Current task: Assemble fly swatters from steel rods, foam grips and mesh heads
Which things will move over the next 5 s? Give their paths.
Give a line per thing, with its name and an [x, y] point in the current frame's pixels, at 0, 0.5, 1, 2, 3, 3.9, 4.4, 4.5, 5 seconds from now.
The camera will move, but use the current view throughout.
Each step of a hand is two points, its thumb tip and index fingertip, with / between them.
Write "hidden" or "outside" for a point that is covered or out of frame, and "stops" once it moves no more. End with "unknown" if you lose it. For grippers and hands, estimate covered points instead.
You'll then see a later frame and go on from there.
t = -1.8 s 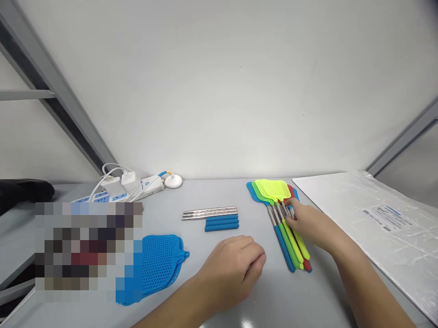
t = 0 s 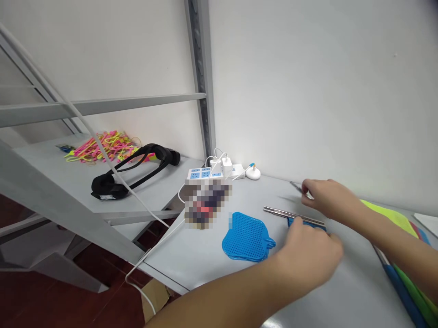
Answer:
telescopic steel rod: [315, 197] [362, 217] outside outside [403, 226] [393, 231] [409, 253] [417, 258] [408, 254]
blue foam grip: [307, 230] [307, 230] [313, 235] [327, 226] [309, 204] [353, 245] [355, 261] stops
left hand: [328, 253]/[325, 251] [340, 269]/[324, 259] [329, 251]/[316, 246] [342, 218]/[330, 226] [310, 195]/[311, 214] [379, 253]/[359, 264] [367, 272]/[350, 269] [366, 274]/[352, 270] [371, 270]/[356, 272]

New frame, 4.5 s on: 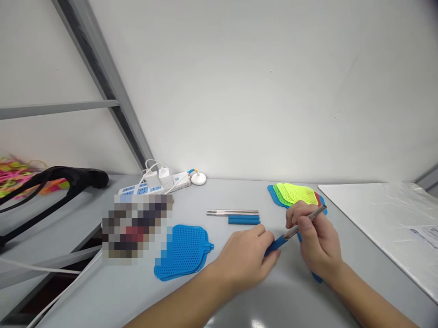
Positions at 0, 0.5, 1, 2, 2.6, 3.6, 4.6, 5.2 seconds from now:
telescopic steel rod: [293, 231] [285, 231] [280, 232] [280, 231] [261, 217] [269, 227] [267, 252] [289, 250]
blue foam grip: [275, 244] [274, 243] [273, 241] [274, 244] [241, 210] [244, 225] hidden hidden
blue mesh swatter head: [183, 250] [183, 250] [183, 250] [183, 250] [183, 250] [183, 250] [189, 251] [243, 226]
left hand: [278, 253]/[270, 253] [279, 249]/[271, 255] [277, 249]/[277, 246] [278, 249]/[274, 249] [214, 193]/[232, 201] [241, 204]/[230, 226] [183, 286]/[189, 259] [236, 221]/[246, 225]
right hand: [300, 218]/[294, 227] [289, 215]/[278, 225] [279, 218]/[268, 227] [281, 218]/[276, 230] [270, 227]/[264, 225] [277, 239]/[272, 229] [250, 251]/[251, 251] [267, 240]/[261, 221]

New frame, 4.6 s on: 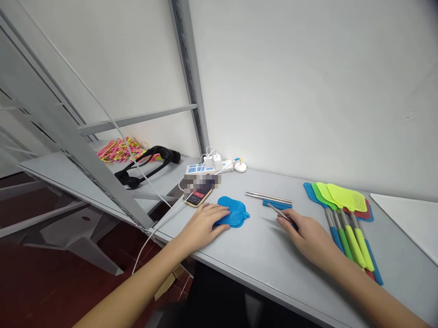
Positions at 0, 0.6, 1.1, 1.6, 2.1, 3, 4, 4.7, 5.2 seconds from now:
telescopic steel rod: [294, 224] [314, 222] [320, 212] [321, 207] [319, 214] [311, 217] [302, 216] [302, 211] [288, 194]
blue foam grip: hidden hidden [312, 232] [331, 237] [335, 239] hidden hidden hidden [335, 243]
blue mesh swatter head: [231, 211] [277, 200] [281, 199] [268, 184] [270, 188] [261, 189] [260, 181] [250, 176] [224, 158]
left hand: [229, 227]/[233, 214] [273, 190]/[280, 195] [284, 196]/[286, 201] [270, 181]/[268, 178] [273, 186]/[272, 185] [264, 188]/[266, 187] [278, 193]/[289, 196] [276, 189]/[283, 191] [258, 172]/[262, 177]
right hand: [280, 219]/[280, 222] [297, 212]/[293, 199] [303, 203]/[300, 202] [307, 200]/[300, 195] [308, 206]/[304, 202] [295, 209]/[291, 209] [291, 211]/[284, 218] [291, 209]/[292, 218] [300, 207]/[302, 210]

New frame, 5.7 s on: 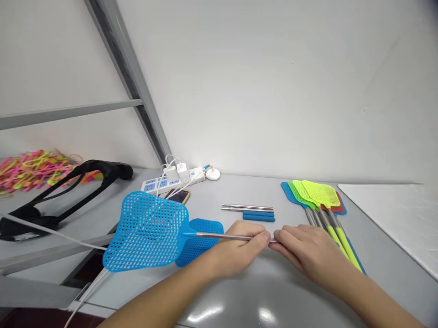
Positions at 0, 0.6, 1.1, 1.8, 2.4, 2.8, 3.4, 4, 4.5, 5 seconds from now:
telescopic steel rod: [264, 240] [262, 206] [242, 206] [224, 190] [225, 192] [221, 197] [217, 208] [258, 199] [278, 214] [275, 223]
blue foam grip: hidden hidden [360, 221] [362, 212] [365, 215] [353, 225] [306, 227] [343, 212] [317, 237] [285, 231]
blue mesh swatter head: [147, 231] [123, 183] [96, 180] [100, 168] [100, 171] [101, 165] [70, 183] [153, 185] [201, 193] [219, 192]
left hand: [268, 233]/[252, 249] [223, 190]/[207, 207] [238, 193]/[229, 215] [217, 179]/[204, 197] [218, 180]/[215, 200] [227, 186]/[224, 206] [246, 199]/[243, 223] [160, 184]/[179, 181] unknown
right hand: [273, 244]/[285, 252] [339, 224]/[356, 231] [314, 221]/[325, 227] [330, 208]/[343, 214] [334, 210]/[339, 209] [318, 221]/[328, 222] [278, 220]/[294, 225] [313, 210]/[335, 216] [284, 223]/[304, 229] [273, 224]/[271, 225]

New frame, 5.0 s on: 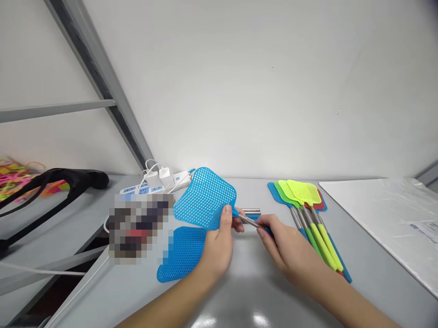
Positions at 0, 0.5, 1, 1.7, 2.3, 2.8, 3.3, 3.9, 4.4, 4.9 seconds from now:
telescopic steel rod: [262, 228] [317, 212] [319, 219] hidden hidden hidden hidden [312, 216] stops
blue foam grip: [272, 235] [337, 256] [332, 253] hidden hidden hidden hidden [324, 240] stops
blue mesh swatter head: [206, 199] [295, 182] [298, 188] stops
telescopic steel rod: [236, 210] [236, 210] [236, 210] [235, 210] [262, 187] [325, 206] [324, 211] [284, 229] [272, 235] [268, 245]
blue foam grip: [247, 221] [247, 221] [247, 221] [247, 221] [246, 228] [245, 225] [248, 235] [253, 241] [239, 235] [240, 243]
left hand: [229, 207]/[244, 218] [265, 243]/[260, 250] [261, 245]/[258, 250] [247, 235]/[243, 232] [241, 234]/[242, 235] [251, 224]/[253, 220] [259, 235]/[261, 231] [261, 245]/[266, 240] [224, 203]/[240, 212] [218, 208]/[243, 222]
right hand: [260, 229]/[259, 230] [318, 205]/[321, 216] [306, 202]/[312, 203] [237, 207]/[237, 211] [261, 192]/[263, 192] [313, 207]/[307, 209] [323, 206]/[313, 212] [274, 230]/[267, 235] [274, 218]/[272, 236] [264, 229]/[255, 239]

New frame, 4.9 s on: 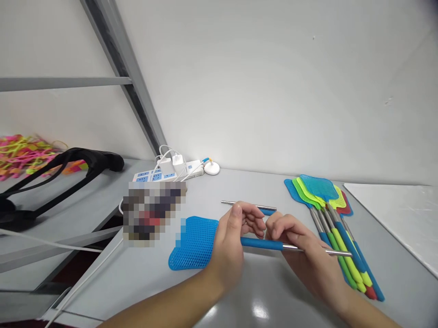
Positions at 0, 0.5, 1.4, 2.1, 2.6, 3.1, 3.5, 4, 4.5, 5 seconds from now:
telescopic steel rod: [294, 249] [309, 259] [289, 270] [329, 260] [309, 253] [309, 241] [308, 235] [299, 235] [281, 225] [282, 217]
blue foam grip: [261, 243] [269, 247] [332, 280] hidden hidden hidden hidden [307, 244] [288, 236] [296, 229]
blue mesh swatter head: [196, 241] [196, 241] [202, 244] [269, 220] [259, 192] [240, 187] [243, 191] [240, 182] [226, 170] [223, 172]
left hand: [237, 202]/[263, 219] [248, 204]/[265, 219] [200, 288]/[210, 258] [265, 196]/[263, 191] [270, 205]/[283, 218] [255, 195]/[271, 206] [267, 203]/[274, 211] [258, 197]/[266, 202] [244, 184]/[254, 190] [249, 192]/[259, 192]
right hand: [288, 230]/[278, 240] [294, 233]/[280, 251] [265, 252]/[261, 252] [293, 233]/[295, 233] [283, 235]/[285, 215] [286, 228]/[277, 221] [289, 229]/[280, 219] [281, 232]/[273, 217] [280, 223]/[281, 249] [281, 227]/[276, 222]

